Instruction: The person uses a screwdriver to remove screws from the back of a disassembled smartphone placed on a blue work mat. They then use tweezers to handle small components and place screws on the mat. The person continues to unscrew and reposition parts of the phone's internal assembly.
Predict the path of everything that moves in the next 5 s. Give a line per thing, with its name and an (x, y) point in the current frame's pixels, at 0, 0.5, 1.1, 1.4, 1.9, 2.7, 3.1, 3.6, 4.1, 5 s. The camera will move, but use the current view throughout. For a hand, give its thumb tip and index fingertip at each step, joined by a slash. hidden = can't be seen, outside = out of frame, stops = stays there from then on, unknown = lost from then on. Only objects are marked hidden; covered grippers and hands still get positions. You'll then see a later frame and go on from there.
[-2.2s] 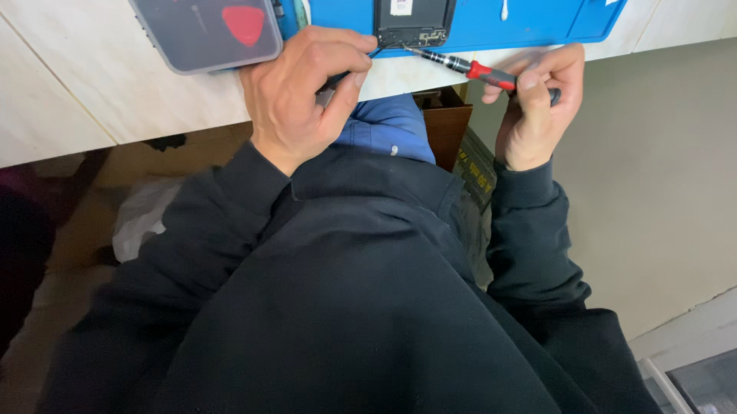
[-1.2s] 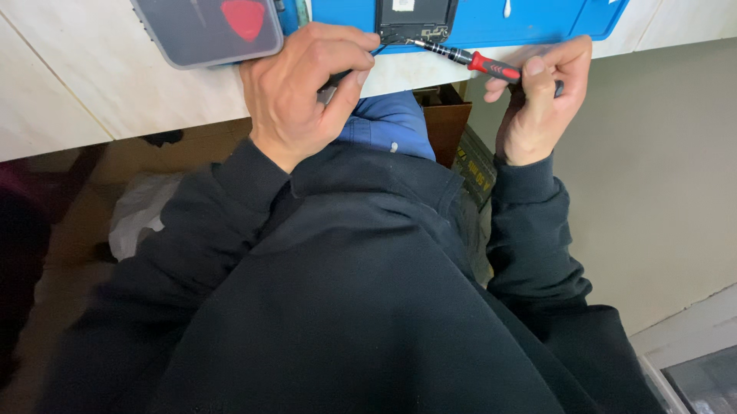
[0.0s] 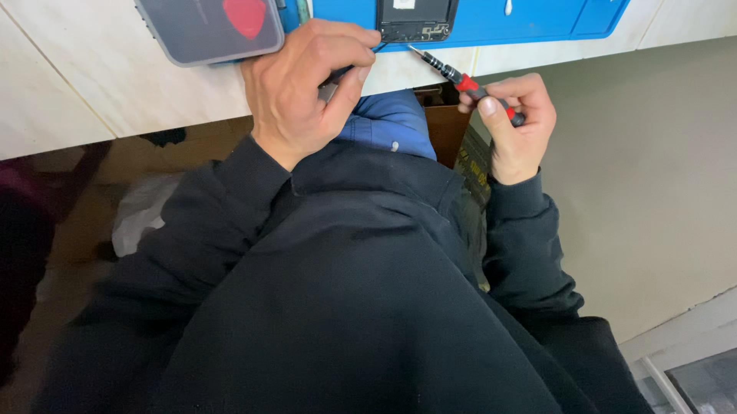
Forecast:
red and black precision screwdriver: (470, 86) (467, 84) (466, 83) (467, 83) (469, 86) (471, 77) (472, 69) (472, 66) (475, 66) (512, 41)
black tweezers: (339, 74) (338, 75) (338, 77) (340, 97) (343, 96) (348, 95) (347, 94) (344, 86) (361, 85) (384, 83)
left hand: (353, 53)/(367, 59) (355, 52)/(367, 59) (354, 51)/(366, 61) (364, 66)/(372, 78) (373, 85)/(384, 85) (378, 78)/(385, 74) (375, 78)/(382, 81) (349, 73)/(373, 76) (380, 61)/(385, 57) (375, 57)/(393, 55)
right hand: (483, 98)/(491, 97) (486, 92)/(489, 95) (488, 88)/(492, 98) (487, 86)/(495, 97) (494, 85)/(492, 88) (495, 75)/(492, 76) (503, 68)/(499, 70) (499, 61)/(501, 62) (496, 63)/(499, 67) (543, 43)/(535, 40)

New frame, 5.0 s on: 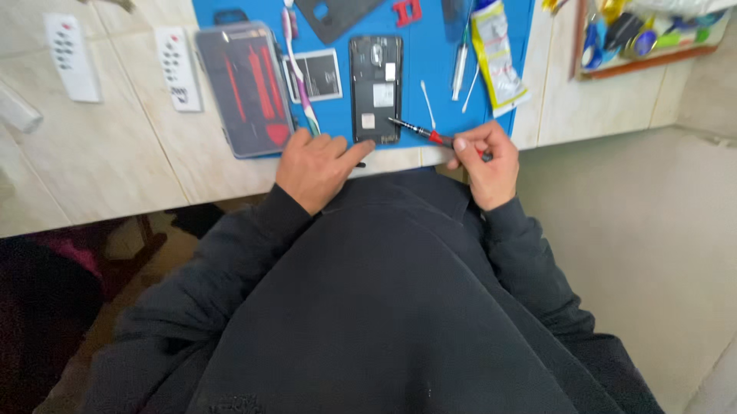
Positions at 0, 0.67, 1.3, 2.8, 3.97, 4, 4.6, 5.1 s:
red and black precision screwdriver: (440, 139) (440, 127) (446, 122) (426, 126) (428, 117) (428, 121) (434, 124) (440, 114)
black tweezers: (359, 164) hidden hidden (351, 151) (369, 139) (369, 143) (380, 149) (367, 136)
left hand: (353, 150)/(364, 148) (353, 152)/(366, 147) (356, 158)/(370, 142) (338, 146)/(338, 151) (367, 138)/(361, 136) (369, 140)/(362, 138) (373, 150)/(371, 148) (364, 135)/(366, 131)
right hand: (458, 139)/(455, 138) (459, 128)/(458, 123) (465, 121)/(463, 118) (429, 140)/(434, 127) (433, 129)/(436, 119) (434, 131)/(435, 120) (439, 143)/(443, 127) (444, 132)/(450, 117)

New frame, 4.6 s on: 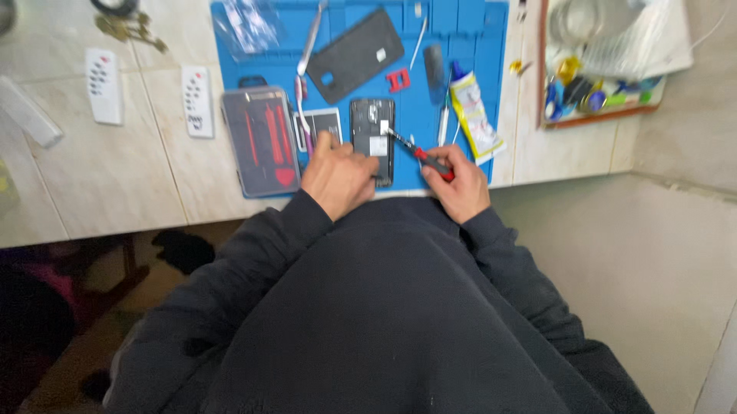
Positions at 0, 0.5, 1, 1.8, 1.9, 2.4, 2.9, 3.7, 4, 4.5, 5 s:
red and black precision screwdriver: (423, 156) (428, 147) (429, 145) (432, 142) (432, 142) (435, 143) (433, 138) stops
black tweezers: (373, 176) (362, 162) hidden hidden hidden (364, 155) hidden hidden hidden (377, 164) (379, 167)
left hand: (366, 176)/(365, 174) (359, 161)/(361, 158) (381, 164)/(373, 166) (384, 167)/(375, 170) (387, 163)/(377, 168) (363, 157)/(370, 143) (381, 162)/(378, 164) (379, 163)/(379, 167) (380, 164)/(378, 165) (372, 167)/(374, 154) (370, 165)/(372, 158)
right hand: (427, 173)/(430, 159) (431, 163)/(436, 150) (430, 160)/(436, 147) (434, 155)/(438, 144) stops

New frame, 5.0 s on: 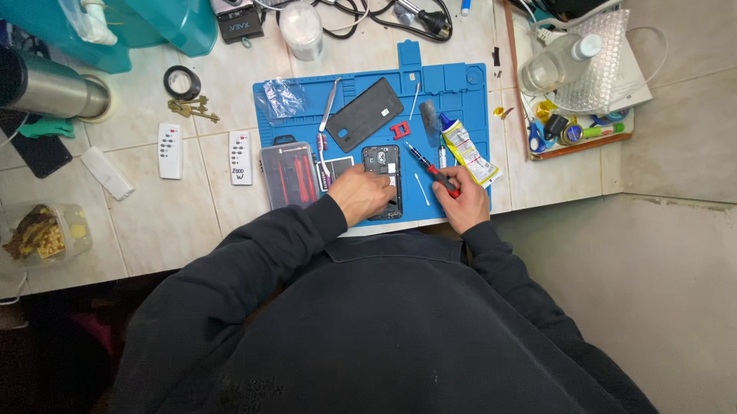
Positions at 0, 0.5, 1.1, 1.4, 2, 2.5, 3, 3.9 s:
red and black precision screwdriver: (434, 171) (435, 173) (465, 165) (495, 174) (483, 171) (474, 167) (467, 168) (468, 158)
black tweezers: (390, 201) (393, 199) (366, 183) (340, 168) (337, 169) (332, 168) (343, 178) (346, 176)
left hand: (383, 201)/(384, 194) (389, 203)/(392, 190) (386, 171)/(364, 152) (392, 170)/(357, 150) (392, 166)/(362, 144) (390, 164)/(358, 143) (393, 165)/(374, 147) (392, 163)/(373, 148)
right hand: (437, 186)/(441, 175) (438, 187)/(442, 177) (481, 167)/(472, 154) (532, 198)/(550, 183) (550, 194)/(547, 168) (537, 186)/(535, 164) (513, 177)/(519, 165) (525, 152)/(514, 147)

